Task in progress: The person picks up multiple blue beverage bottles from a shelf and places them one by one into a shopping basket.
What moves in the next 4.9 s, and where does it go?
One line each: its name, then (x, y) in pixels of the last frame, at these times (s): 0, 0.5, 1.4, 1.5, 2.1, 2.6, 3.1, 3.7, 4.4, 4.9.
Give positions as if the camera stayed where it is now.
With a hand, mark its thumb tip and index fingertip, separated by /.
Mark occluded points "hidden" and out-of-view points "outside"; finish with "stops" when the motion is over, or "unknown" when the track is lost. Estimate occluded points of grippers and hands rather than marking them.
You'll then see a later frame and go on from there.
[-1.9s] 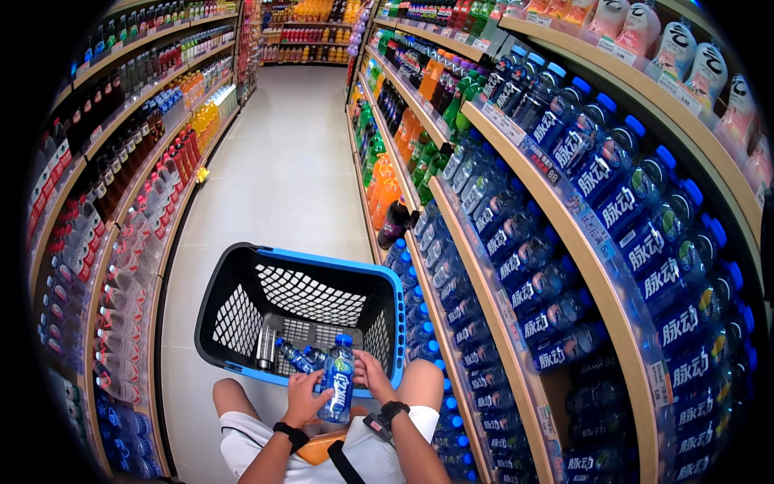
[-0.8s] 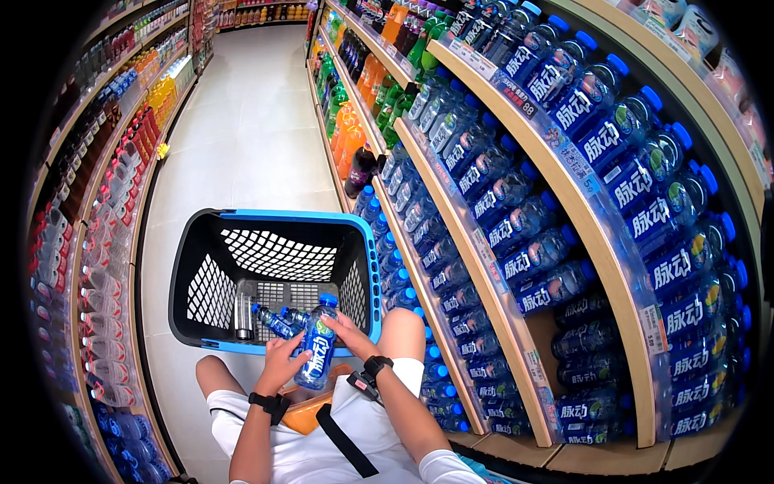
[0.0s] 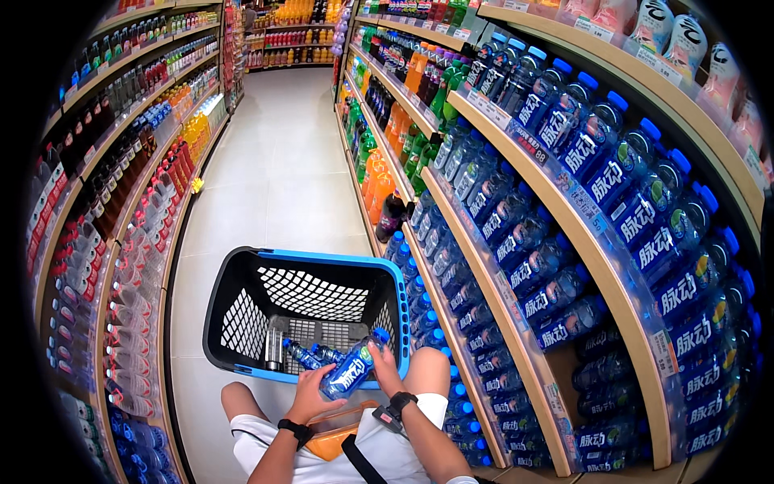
blue Mizone drink bottle: (353, 367) (365, 364) (359, 368) (359, 369) (362, 368) (353, 346) stops
blue Mizone drink bottle: hidden hidden hidden hidden hidden (609, 442) (609, 442) (610, 422) (603, 408) (360, 381)
left hand: (346, 405)/(333, 368) (343, 389)/(332, 358) (340, 383)/(344, 378) (339, 385)/(343, 379) (341, 388)/(344, 381) (339, 379)/(344, 374) (330, 382)/(334, 377) (335, 388)/(336, 376) (327, 392)/(337, 377) (326, 375)/(337, 369)
right hand: (371, 344)/(366, 344) (405, 339)/(394, 341) (365, 369)/(371, 357) (366, 371)/(372, 359) (362, 371)/(373, 368) (370, 347)/(370, 351) (613, 402)/(625, 390) (620, 395)/(640, 376) (586, 400)/(605, 391) (376, 347)/(381, 349)

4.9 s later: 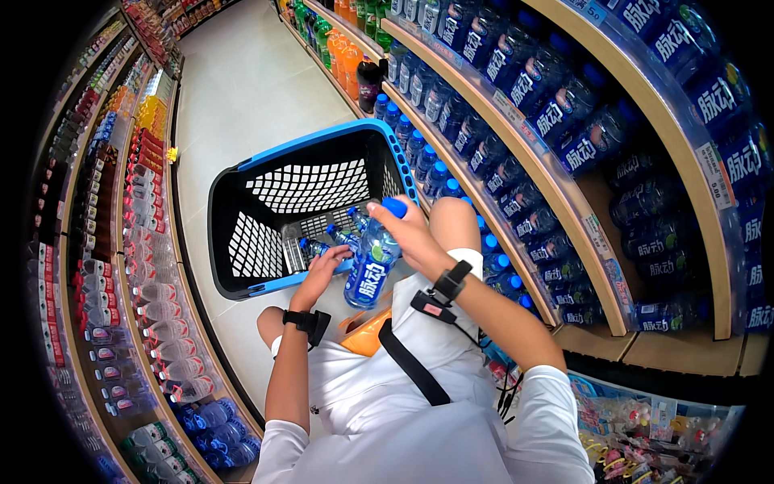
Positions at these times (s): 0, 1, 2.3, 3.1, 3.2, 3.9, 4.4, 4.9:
blue Mizone drink bottle: (374, 257) (347, 265) (344, 275) (357, 285) (357, 285) (348, 278) stops
left hand: (338, 262)/(348, 252) (350, 271)/(336, 255) (346, 274)/(330, 254) (355, 278)/(339, 262) (356, 279)/(339, 262) (356, 275)/(335, 253) stops
right hand: (372, 207)/(381, 209) (347, 226)/(346, 219) (339, 237)/(338, 236) (349, 243)/(349, 247) (351, 244)/(351, 249) (345, 235)/(346, 233) stops

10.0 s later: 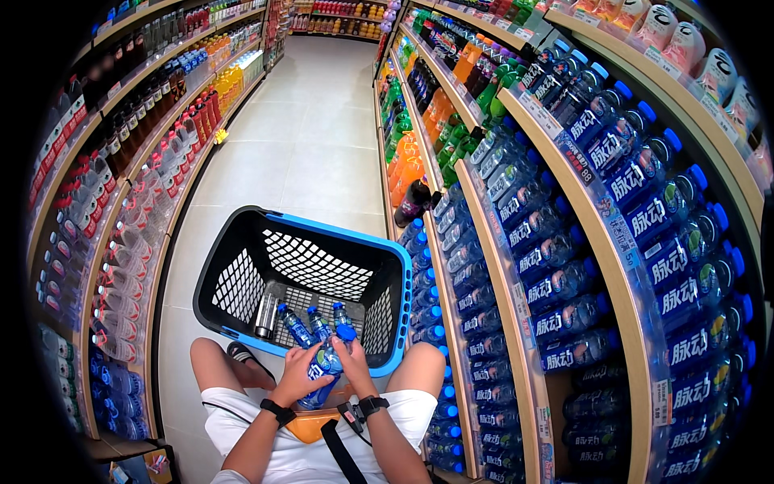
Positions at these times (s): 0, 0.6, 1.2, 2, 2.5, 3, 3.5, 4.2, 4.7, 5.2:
blue Mizone drink bottle: (323, 369) (322, 369) (322, 370) (323, 370) (322, 369) (324, 370) (330, 368) (341, 364) stops
right hand: (335, 338)/(333, 333) (335, 338)/(333, 333) (334, 338)/(334, 332) (334, 338)/(334, 332) (333, 338)/(333, 333) (336, 338)/(334, 335) (342, 336)/(339, 334) (351, 334)/(347, 335) stops

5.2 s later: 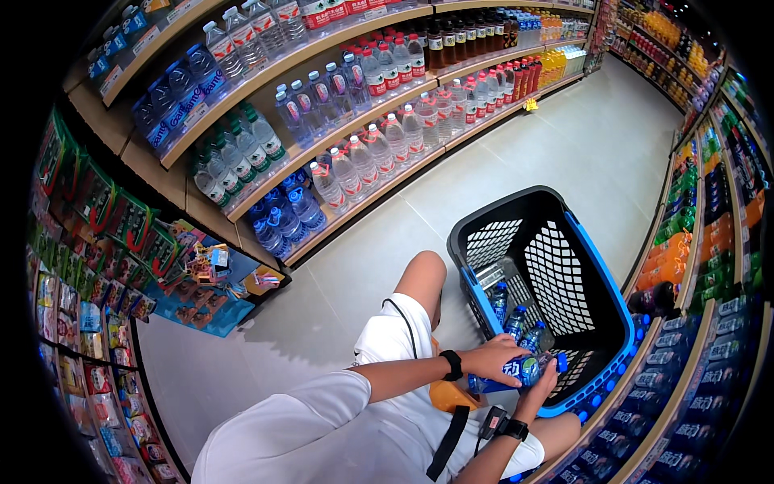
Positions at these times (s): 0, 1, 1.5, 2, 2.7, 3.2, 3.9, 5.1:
blue Mizone drink bottle: (516, 373) (503, 360) (562, 385) (537, 376) (523, 326) (513, 292) stops
left hand: (515, 385)/(529, 351) (513, 372)/(529, 336) (512, 374)/(524, 361) (516, 371)/(521, 367) (512, 373)/(521, 367) (522, 366)/(522, 366) (516, 332)/(508, 330) (500, 369)/(510, 358)
right hand: (555, 361)/(546, 354) (553, 352)/(551, 347) (581, 376)/(591, 376) (533, 375)/(552, 366) (565, 371)/(567, 360) outside unknown

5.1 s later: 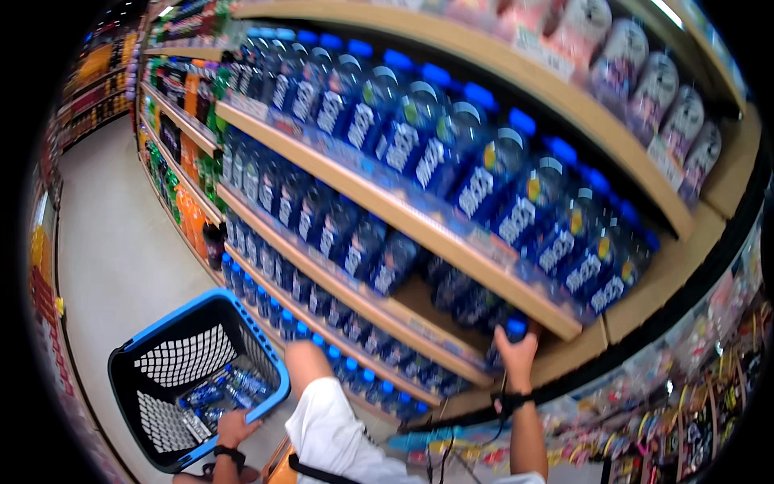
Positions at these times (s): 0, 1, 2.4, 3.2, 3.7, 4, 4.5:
blue Mizone drink bottle: (507, 340) (340, 388) (237, 412) (240, 413) stops
left hand: (261, 425)/(252, 414) (253, 414)/(258, 397) (236, 405)/(228, 397) (239, 410)/(229, 400) stops
right hand: (498, 332)/(525, 314) (342, 373)/(339, 359) unknown

